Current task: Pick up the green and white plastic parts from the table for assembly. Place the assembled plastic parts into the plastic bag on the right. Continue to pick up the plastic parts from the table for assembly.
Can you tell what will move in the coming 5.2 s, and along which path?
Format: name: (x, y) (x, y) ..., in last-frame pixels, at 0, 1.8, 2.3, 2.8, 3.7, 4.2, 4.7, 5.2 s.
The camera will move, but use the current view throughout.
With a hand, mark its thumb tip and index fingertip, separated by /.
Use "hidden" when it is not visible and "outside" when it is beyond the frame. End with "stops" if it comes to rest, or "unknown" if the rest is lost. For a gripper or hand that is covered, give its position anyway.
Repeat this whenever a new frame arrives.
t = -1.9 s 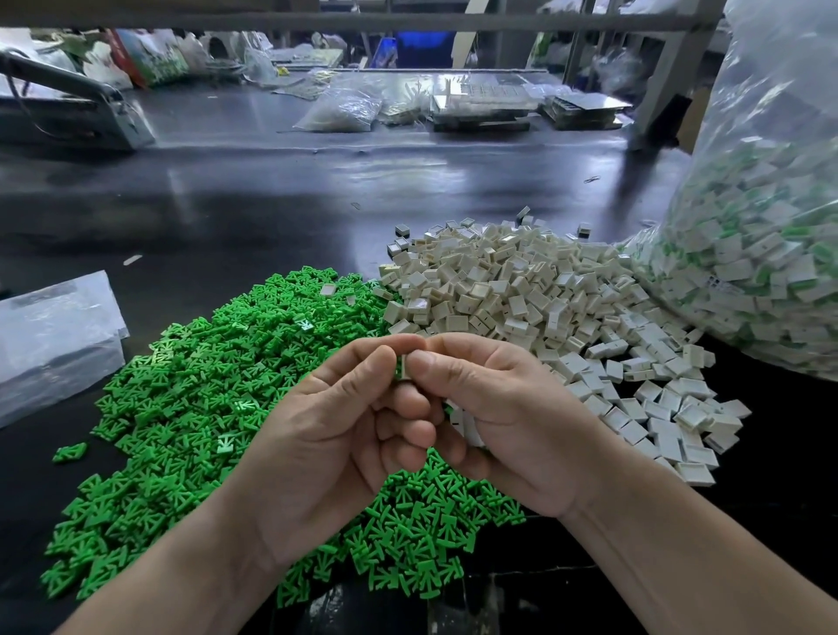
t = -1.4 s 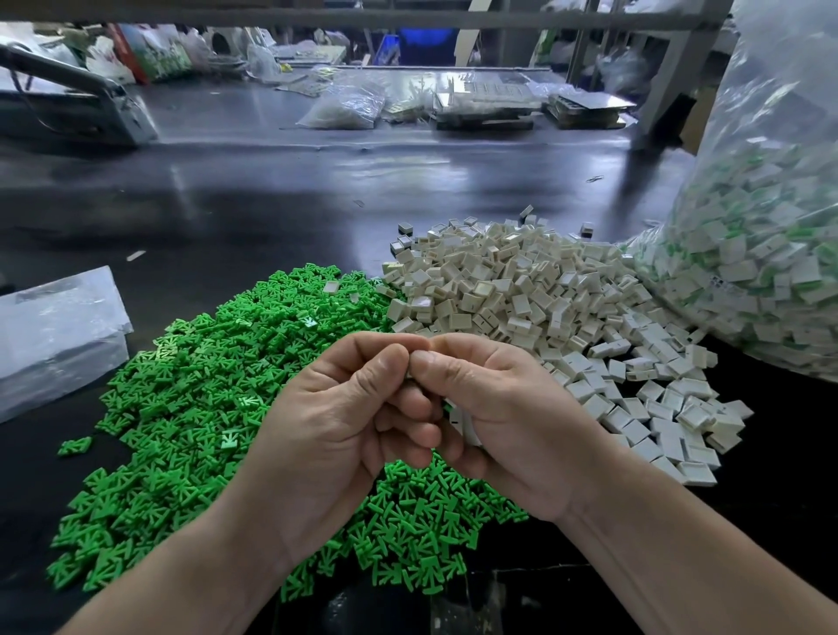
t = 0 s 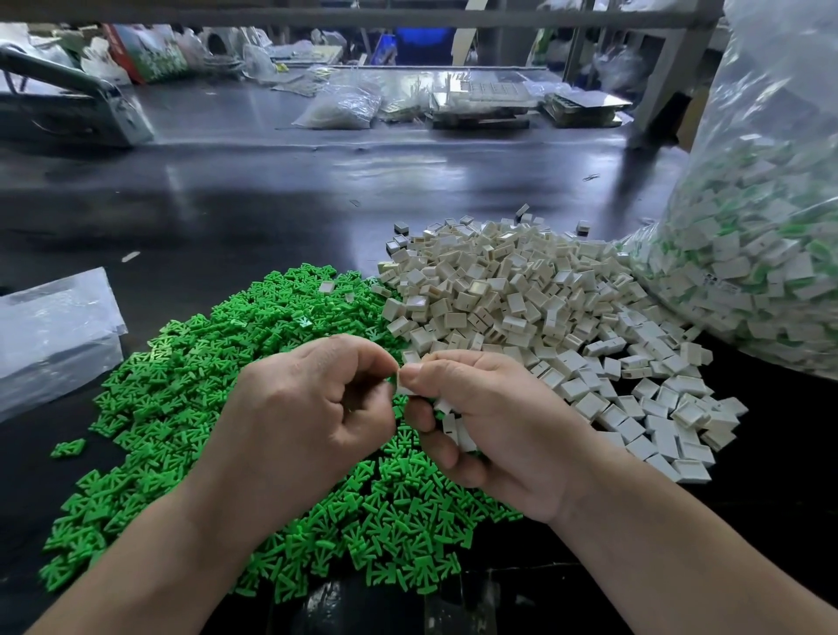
white plastic housing: hidden hidden hidden hidden hidden hidden (470, 376) (467, 394)
left hand: (386, 386)/(397, 378) (444, 412)/(420, 419) (421, 405)/(407, 412) (398, 402)/(376, 353) (393, 385)/(387, 384) (403, 372)/(396, 378) (393, 362)/(406, 332) (391, 359)/(399, 337)

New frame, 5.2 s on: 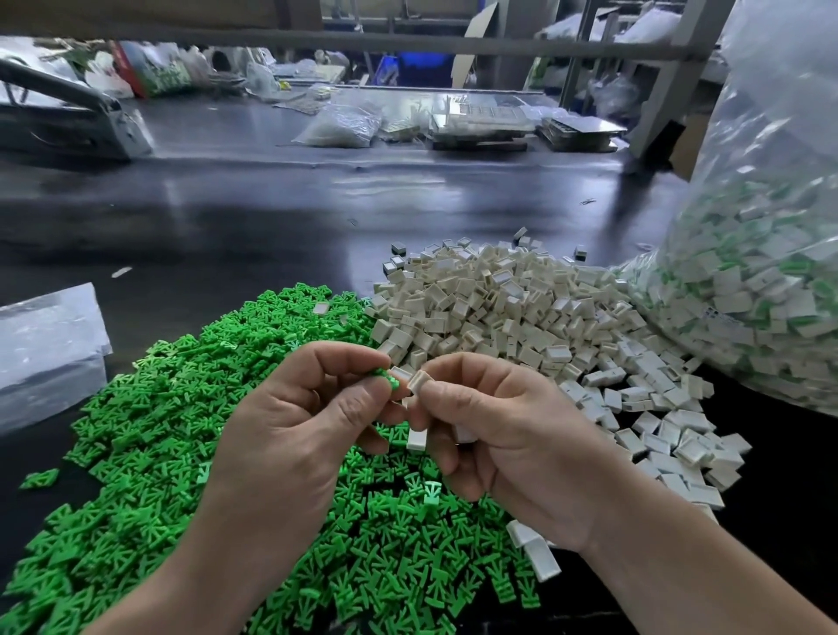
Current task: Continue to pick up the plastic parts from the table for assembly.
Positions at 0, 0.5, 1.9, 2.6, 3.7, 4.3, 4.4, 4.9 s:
white plastic housing: (419, 382) (414, 383) hidden hidden hidden (442, 395) (442, 392) (455, 463)
green plastic clip: (388, 378) (389, 379) hidden hidden hidden (430, 384) (430, 379) hidden
white plastic housing: (463, 433) hidden hidden hidden (451, 459) (419, 425) (416, 427) (421, 406)
left hand: (384, 397)/(393, 372) (403, 405)/(398, 369) (400, 416)/(424, 393) (405, 418)/(419, 394) (403, 411)/(403, 397) (445, 451)/(430, 393) (441, 449)/(429, 405) (426, 422)/(415, 391)
right hand: (410, 394)/(405, 393) (417, 391)/(413, 395) (397, 403)/(389, 424) (402, 403)/(379, 430) (401, 392)/(412, 452) (431, 373)/(389, 408) (436, 371)/(390, 403) (396, 408)/(407, 444)

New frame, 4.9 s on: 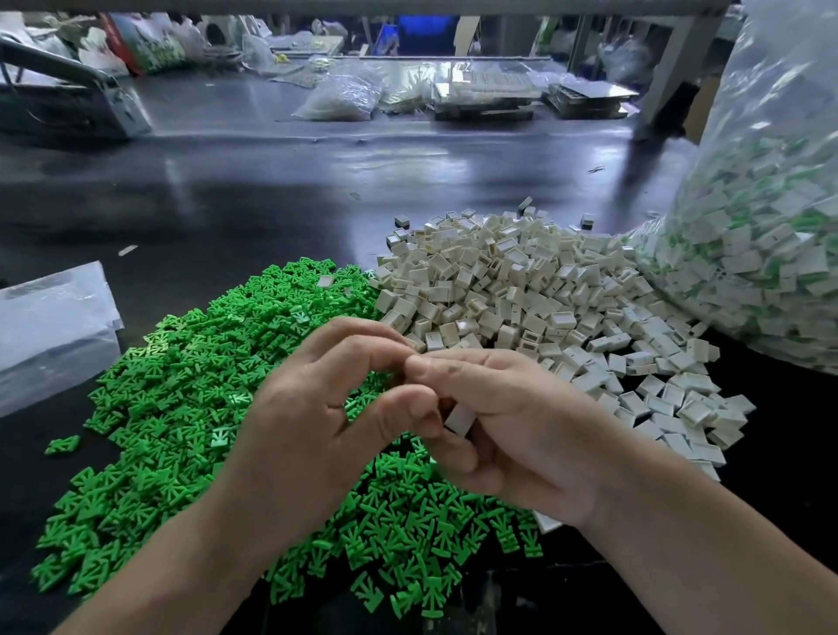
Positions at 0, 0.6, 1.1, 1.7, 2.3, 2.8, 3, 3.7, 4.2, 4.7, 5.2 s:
white plastic housing: (460, 419) (479, 389) (472, 394) (462, 399) hidden hidden hidden hidden hidden hidden hidden
white plastic housing: (426, 368) (432, 344) (428, 357) (413, 361) (408, 361) (409, 360) (410, 359) (405, 362) (403, 368) (408, 359) hidden
left hand: (431, 379)/(420, 353) (343, 397)/(347, 371) (366, 395)/(371, 379) (378, 362)/(390, 343) (393, 360)/(388, 361) (390, 341)/(425, 337) (391, 351)/(432, 337) (396, 354)/(422, 341) (401, 364)/(414, 350) (393, 354)/(424, 342) (436, 419)/(428, 372)
right hand: (402, 368)/(412, 402) (429, 344)/(424, 352) (423, 357)/(423, 368) (419, 366)/(403, 366) (411, 362)/(408, 384) (412, 351)/(411, 379) (416, 348)/(422, 388) (408, 353)/(396, 382) (400, 349)/(407, 388) (412, 353)/(418, 400) (450, 328)/(454, 333)

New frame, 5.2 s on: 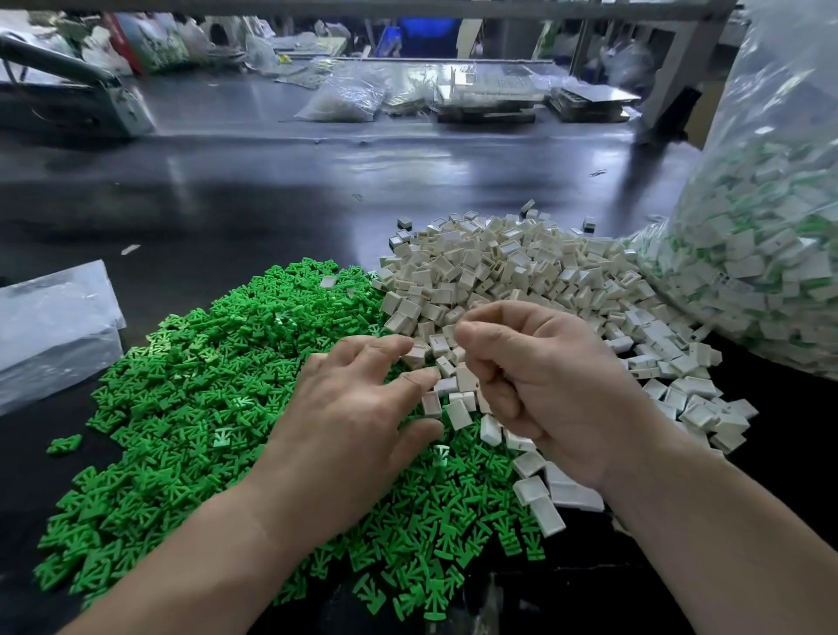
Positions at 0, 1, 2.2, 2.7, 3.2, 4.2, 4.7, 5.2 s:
white plastic housing: hidden (441, 346) hidden (418, 364) hidden hidden (422, 374) (518, 338)
green plastic clip: hidden hidden (405, 369) (405, 363) (405, 375) (409, 371) (410, 370) (503, 337)
left hand: (439, 420)/(431, 374) (405, 432)/(397, 408) (397, 358)/(398, 363) (402, 350)/(418, 346) (409, 364)/(437, 358) (405, 362)/(428, 359) (407, 386)/(409, 367) (392, 373)/(393, 310)
right hand: (454, 330)/(459, 335) (443, 345)/(446, 356) (414, 366)/(414, 379) (422, 356)/(419, 377) (414, 374)/(419, 392) (404, 363)/(405, 393) (415, 365)/(424, 390) (491, 322)/(478, 312)

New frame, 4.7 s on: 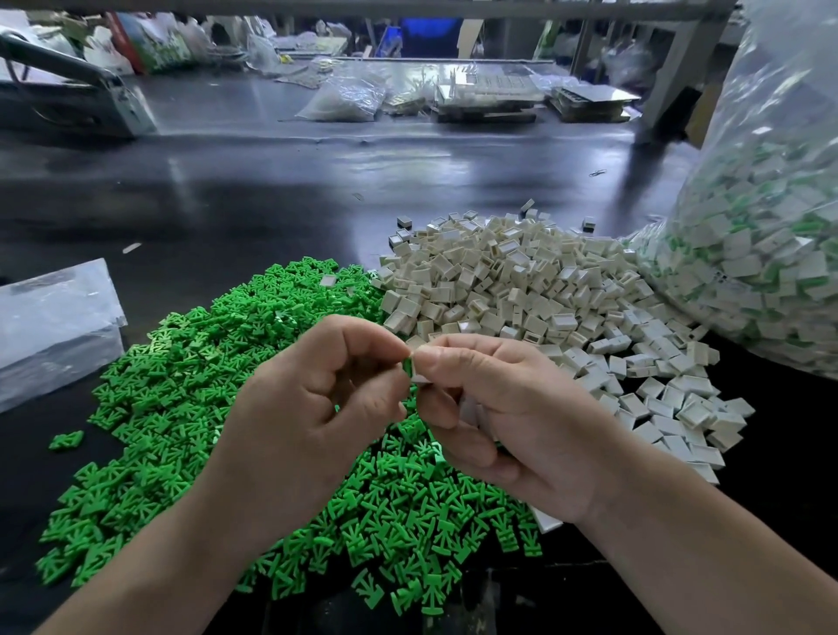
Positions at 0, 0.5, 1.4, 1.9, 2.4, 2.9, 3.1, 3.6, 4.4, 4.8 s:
white plastic housing: (420, 371) (515, 335) hidden hidden hidden hidden hidden hidden hidden hidden
green plastic clip: (409, 367) (500, 334) hidden hidden hidden hidden hidden hidden hidden hidden
white plastic housing: hidden hidden hidden (440, 362) (457, 335) (445, 345) (439, 349) (420, 365) (415, 369) (411, 365)
left hand: (405, 382)/(407, 364) (391, 370)/(392, 308) (410, 384)/(408, 381) (430, 379)/(422, 325) (433, 440)/(418, 424) (424, 410)/(410, 414) (398, 367)/(407, 373) (408, 361)/(407, 357) (412, 360)/(441, 340) (411, 360)/(435, 342)
right hand: (413, 362)/(422, 387) (488, 319)/(476, 310) (424, 364)/(423, 369) (429, 344)/(441, 366) (449, 333)/(463, 346) (439, 341)/(446, 347) (434, 347)/(440, 353) (417, 360)/(422, 373) (410, 363)/(402, 391) (411, 358)/(412, 385)

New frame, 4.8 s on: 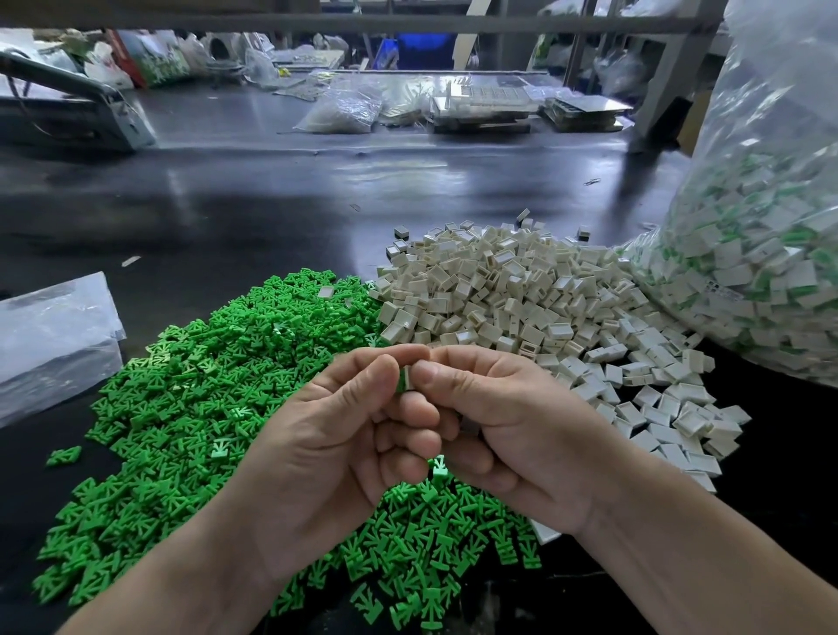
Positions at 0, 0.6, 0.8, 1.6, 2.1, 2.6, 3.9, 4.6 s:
left hand: (407, 375)/(431, 355) (406, 373)/(430, 357) (406, 379)/(430, 351) (391, 370)/(420, 343) (397, 364)/(421, 342) (395, 367)/(423, 351) (410, 388)/(411, 375) (424, 436)/(434, 389)
right hand: (407, 371)/(409, 398) (410, 369)/(410, 392) (414, 364)/(415, 390) (410, 353)/(397, 378) (407, 355)/(400, 385) (402, 357)/(407, 400) (438, 351)/(450, 354) (459, 341)/(463, 343)

